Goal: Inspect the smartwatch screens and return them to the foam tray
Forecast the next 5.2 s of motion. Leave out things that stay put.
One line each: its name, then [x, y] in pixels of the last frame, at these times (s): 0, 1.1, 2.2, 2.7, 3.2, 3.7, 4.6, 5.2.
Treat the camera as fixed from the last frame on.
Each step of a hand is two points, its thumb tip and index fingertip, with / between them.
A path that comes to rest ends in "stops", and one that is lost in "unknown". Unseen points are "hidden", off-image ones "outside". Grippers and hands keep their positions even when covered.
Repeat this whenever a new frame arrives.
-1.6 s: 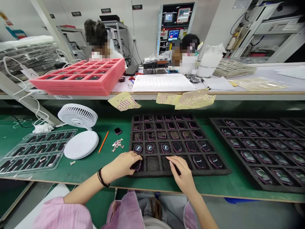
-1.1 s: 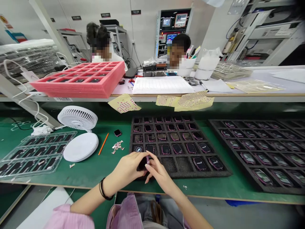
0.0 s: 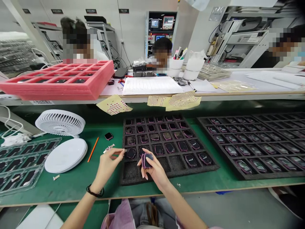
purple smartwatch: [148, 160] [152, 163] [153, 159] [160, 159] [165, 157] [167, 157] [186, 169] [201, 169]
purple smartwatch: [144, 162] [147, 164] [148, 160] [155, 160] [160, 159] [163, 157] [193, 171] [207, 172]
left hand: [124, 152]/[125, 152] [145, 162]/[145, 166] [116, 158]/[116, 158] [152, 154]/[153, 155] [158, 163]/[158, 149] [161, 167]/[162, 150] [188, 176]/[198, 168] [180, 144]/[186, 144]
right hand: [147, 157]/[143, 149] [150, 161]/[147, 149] [151, 156]/[148, 146] [158, 156]/[157, 144] unknown

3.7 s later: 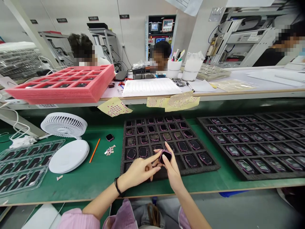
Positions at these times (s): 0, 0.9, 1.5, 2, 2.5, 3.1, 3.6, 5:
purple smartwatch: [166, 157] [186, 168] [201, 169] [197, 163] [183, 155] [171, 155] stops
purple smartwatch: [162, 157] [191, 170] [206, 172] [201, 167] [185, 158] [174, 158] stops
left hand: [159, 167]/[161, 151] [187, 176]/[196, 168] [180, 145]/[186, 144] stops
right hand: [164, 155]/[166, 143] [187, 172]/[182, 162] [200, 172]/[196, 163] [194, 167]/[193, 159] [177, 158]/[180, 149] [168, 160]/[169, 151] stops

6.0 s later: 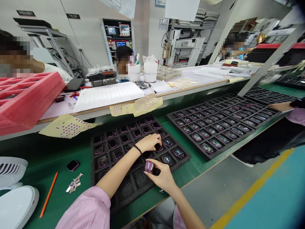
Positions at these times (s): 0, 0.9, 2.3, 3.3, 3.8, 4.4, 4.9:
orange pry tool: [49, 195] [49, 195] [49, 195] [41, 200] [38, 208] [57, 203] [67, 209]
purple smartwatch: [148, 166] [153, 160] [143, 180] stops
purple smartwatch: [151, 167] [157, 165] [156, 172] stops
purple smartwatch: [158, 147] [159, 147] [158, 147] [155, 154] stops
left hand: [155, 149]/[160, 147] [156, 149]/[161, 147] [156, 149]/[161, 147] [40, 208]/[42, 205] [32, 223]/[39, 214] [54, 215]/[66, 208] [70, 208]/[75, 209]
right hand: [146, 172]/[145, 161] [154, 158]/[151, 154] [158, 162]/[151, 155] [109, 181]/[108, 179] [99, 189]/[98, 186] [99, 179]/[101, 175] [98, 176]/[101, 176]

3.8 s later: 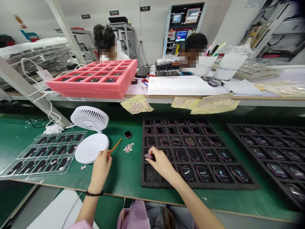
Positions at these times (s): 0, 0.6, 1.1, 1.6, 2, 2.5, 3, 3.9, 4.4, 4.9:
orange pry tool: [113, 148] [122, 151] [131, 159] [153, 162] [153, 162] [152, 163] [140, 160] [144, 154] [161, 159] [161, 159]
purple smartwatch: [149, 156] [157, 155] [161, 155] [160, 156] [160, 156] [158, 159] [150, 160] [151, 154] stops
left hand: [109, 155]/[111, 152] [118, 157]/[123, 158] [131, 159]/[132, 162] [153, 161]/[155, 167] [154, 161]/[154, 167] [153, 161]/[151, 168] [144, 156]/[142, 166] [144, 155]/[147, 155] [161, 158]/[162, 167] [163, 159]/[163, 170]
right hand: [148, 158]/[149, 156] [157, 150]/[155, 149] [158, 149]/[157, 149] [158, 149]/[158, 151] [158, 148]/[158, 151] [155, 150]/[155, 155] [151, 153]/[151, 151] [161, 153]/[164, 153] [165, 146]/[165, 147] [164, 148]/[164, 152]

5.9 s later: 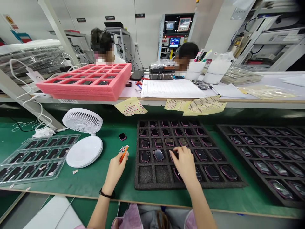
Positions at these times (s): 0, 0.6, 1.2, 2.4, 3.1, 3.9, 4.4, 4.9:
orange pry tool: [123, 154] [155, 154] [163, 160] [127, 153] [169, 161] [169, 160] [161, 157] [154, 154]
purple smartwatch: [174, 155] [174, 154] [168, 157] [175, 153] stops
purple smartwatch: [186, 156] [186, 156] [186, 156] [186, 156] [179, 154] [176, 154] [178, 158] [169, 157]
left hand: [129, 154]/[128, 161] [153, 155]/[156, 154] [163, 160]/[165, 171] [133, 152]/[131, 157] [168, 162]/[171, 169] [172, 164]/[167, 172] unknown
right hand: [170, 151]/[170, 151] [170, 152]/[171, 150] [167, 148]/[166, 151] [172, 149]/[170, 150] [182, 148]/[181, 144] [176, 148]/[176, 151] [177, 150]/[177, 153] [174, 148]/[171, 149]

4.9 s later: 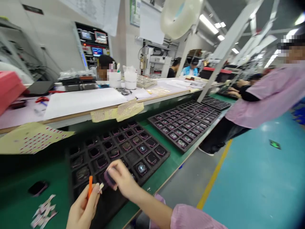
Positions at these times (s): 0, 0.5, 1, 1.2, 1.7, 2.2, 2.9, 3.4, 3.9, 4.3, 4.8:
orange pry tool: [90, 189] [36, 224] [64, 200] [110, 184] [116, 181] [115, 183] [58, 208] [59, 205] [119, 180] stops
purple smartwatch: [110, 179] [132, 158] [131, 160] [131, 160] [131, 160] [131, 160] [131, 160] [131, 160] hidden hidden hidden
purple smartwatch: [142, 149] [140, 150] [137, 151] [119, 167] [115, 175] [111, 180] [138, 150] [137, 157] stops
purple smartwatch: [151, 142] [151, 142] [151, 142] [151, 142] [151, 142] [151, 142] [152, 144] [153, 145] [124, 169] stops
left hand: [98, 190]/[98, 186] [43, 220]/[43, 228] [65, 202]/[73, 201] [108, 186]/[115, 192] [114, 182]/[120, 192] [114, 184]/[121, 194] [72, 199]/[65, 215] [60, 207]/[66, 205] [118, 181]/[124, 190] stops
right hand: [111, 167]/[111, 168] [132, 154]/[132, 152] [134, 150]/[136, 146] [121, 161]/[120, 157] [115, 163]/[119, 164] [112, 169]/[115, 170] [136, 146]/[139, 146] [149, 143]/[153, 146] [121, 162]/[120, 163] [117, 165]/[120, 168] [119, 163]/[118, 167]

